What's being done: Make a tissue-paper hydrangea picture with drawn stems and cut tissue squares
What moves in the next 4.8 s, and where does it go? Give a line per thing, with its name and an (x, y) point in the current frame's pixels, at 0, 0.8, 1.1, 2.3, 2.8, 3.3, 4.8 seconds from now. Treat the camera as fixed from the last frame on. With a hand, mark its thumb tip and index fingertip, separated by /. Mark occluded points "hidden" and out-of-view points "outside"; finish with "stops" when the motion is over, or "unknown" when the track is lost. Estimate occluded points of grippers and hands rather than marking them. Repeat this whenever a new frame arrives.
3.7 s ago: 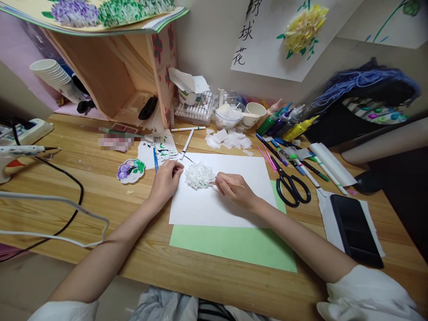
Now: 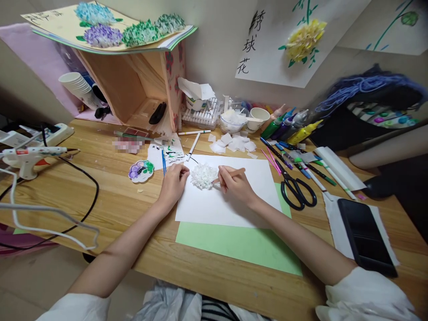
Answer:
pointed wooden stick: (229, 176) (246, 177) (252, 177) (240, 191) (229, 192) (218, 183) hidden
left hand: (188, 173)/(189, 173) (188, 173)/(189, 173) (190, 162)/(192, 163) (208, 185)/(208, 185) (195, 172)/(196, 173) (188, 174)/(189, 175) (189, 174)/(190, 175)
right hand: (220, 167)/(223, 184) (207, 168)/(217, 182) (250, 164)/(246, 181) (233, 183)/(232, 199) (220, 188)/(220, 195) (220, 177)/(222, 190) (210, 164)/(216, 178)

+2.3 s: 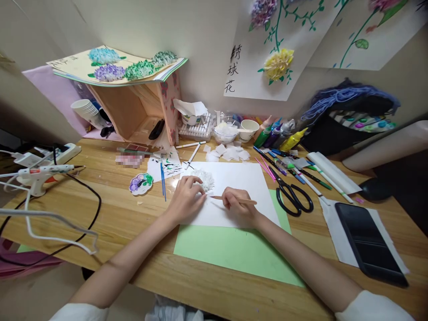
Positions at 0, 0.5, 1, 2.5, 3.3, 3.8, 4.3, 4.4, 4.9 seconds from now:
pointed wooden stick: (234, 200) (224, 201) (214, 193) hidden (244, 181) (245, 181) (238, 204) (241, 205) (219, 210)
left hand: (204, 195)/(204, 195) (192, 183)/(192, 184) (186, 185)/(187, 186) (186, 185)/(187, 186) (209, 153)/(208, 153) (206, 152)/(204, 154) (205, 204)/(203, 205) (205, 206)/(203, 207) (199, 191)/(199, 191)
right hand: (226, 192)/(228, 208) (215, 198)/(216, 205) (215, 187)/(218, 199) (204, 174)/(211, 187) (242, 171)/(238, 185) (244, 171)/(240, 185) (233, 195)/(230, 211) (236, 197)/(232, 212) (210, 206)/(209, 211)

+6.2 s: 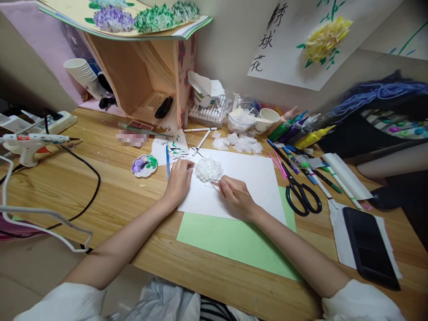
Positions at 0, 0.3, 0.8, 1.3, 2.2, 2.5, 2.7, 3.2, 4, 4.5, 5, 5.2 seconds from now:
pointed wooden stick: (230, 188) (229, 187) (226, 182) (232, 187) (229, 187) (232, 184) (229, 181) (229, 187) (234, 186) (221, 173) (249, 174) (247, 173)
left hand: (191, 171)/(195, 167) (192, 171)/(194, 167) (197, 173)/(200, 171) (210, 185)/(206, 186) (208, 181)/(205, 181) (192, 171)/(197, 172) (193, 172)/(197, 172) (193, 171)/(197, 171) (191, 172)/(195, 170) (191, 172)/(195, 170) (187, 168)/(189, 162) (189, 169)/(190, 163)
right hand: (222, 181)/(225, 196) (220, 181)/(222, 193) (218, 175)/(221, 188) (224, 178)/(224, 192) (220, 180)/(221, 191) (223, 174)/(222, 188) (220, 172)/(219, 186) (223, 178)/(222, 193) (226, 176)/(225, 191) (215, 168)/(216, 183) (244, 163)/(238, 178) (245, 163)/(241, 177)

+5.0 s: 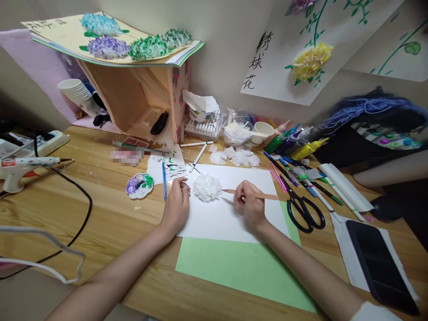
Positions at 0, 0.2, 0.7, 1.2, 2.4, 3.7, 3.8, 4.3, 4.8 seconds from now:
pointed wooden stick: (249, 193) (247, 191) (261, 186) (261, 187) (236, 214) (241, 214) (242, 214) (246, 219) (239, 214)
left hand: (185, 188)/(187, 180) (187, 188)/(188, 181) (212, 156)/(210, 157) (211, 145)/(210, 147) (190, 191)/(191, 189) (211, 207)/(207, 205) (210, 207)/(209, 207) (216, 214)/(215, 215) (211, 205)/(208, 207)
right hand: (243, 182)/(238, 197) (244, 180)/(241, 195) (261, 176)/(253, 185) (262, 176)/(253, 187) (225, 207)/(224, 217) (232, 208)/(232, 219) (232, 208)/(232, 219) (240, 212)/(237, 225) (228, 208)/(230, 219)

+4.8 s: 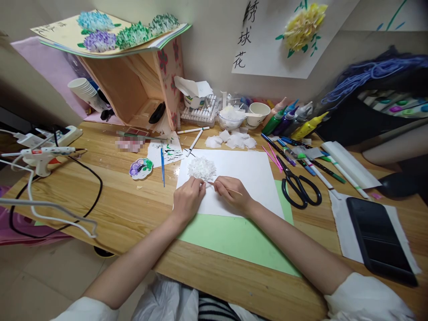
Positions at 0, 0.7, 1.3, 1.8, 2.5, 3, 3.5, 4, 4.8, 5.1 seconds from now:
white paper sheet with tissue flower: (229, 182) (229, 182) (229, 182) (229, 182) (229, 182) (229, 182) (229, 182) (224, 192) (224, 190) (220, 187)
pointed wooden stick: (226, 188) (230, 193) (223, 188) (220, 182) (214, 176) (210, 175) (246, 169) (251, 186) (257, 183) (275, 184)
white marker pen: (196, 139) (196, 139) (196, 139) (196, 139) (196, 139) (196, 139) (196, 139) (201, 146) (239, 136) (239, 136)
left hand: (204, 184)/(202, 186) (207, 188)/(205, 189) (204, 182)/(202, 183) (186, 170)/(186, 172) (186, 172)/(186, 174) (186, 172)/(187, 174) (176, 168)/(178, 162) (187, 172)/(190, 173) (183, 172)/(182, 180) (182, 166)/(180, 175)
right hand: (216, 183)/(218, 194) (219, 187)/(221, 197) (213, 184)/(216, 193) (212, 173)/(214, 187) (211, 167)/(216, 183) (204, 167)/(209, 181) (250, 157)/(240, 175) (256, 174)/(244, 191) (264, 173)/(249, 189) (275, 172)/(263, 180)

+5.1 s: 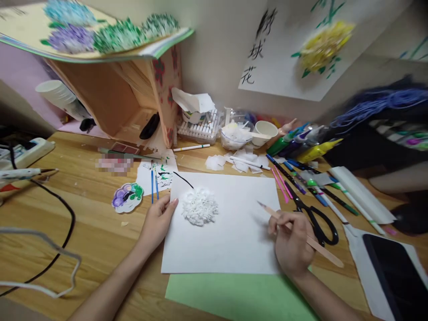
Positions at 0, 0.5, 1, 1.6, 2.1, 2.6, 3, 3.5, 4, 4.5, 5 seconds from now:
white paper sheet with tissue flower: (226, 222) (217, 197) (231, 200) (248, 190) (260, 175) (238, 196) (255, 203) (273, 215) (247, 206) (239, 210) (231, 210)
pointed wooden stick: (300, 234) (300, 225) (323, 251) (360, 266) (391, 269) (350, 261) (387, 251) (400, 261) (350, 243) (313, 225) (314, 218)
left hand: (181, 199)/(177, 208) (156, 196)/(159, 197) (169, 206)/(176, 198) (186, 231)/(185, 205) (173, 201)/(183, 202) unknown
right hand: (299, 217)/(282, 224) (282, 220)/(286, 207) (300, 236)/(303, 232) (326, 239)/(334, 241) (352, 236)/(362, 240) (325, 243)/(326, 240) (355, 229)/(340, 223) (353, 246)/(353, 234) (320, 234)/(316, 224) (302, 220)/(296, 205) (302, 224)/(289, 209)

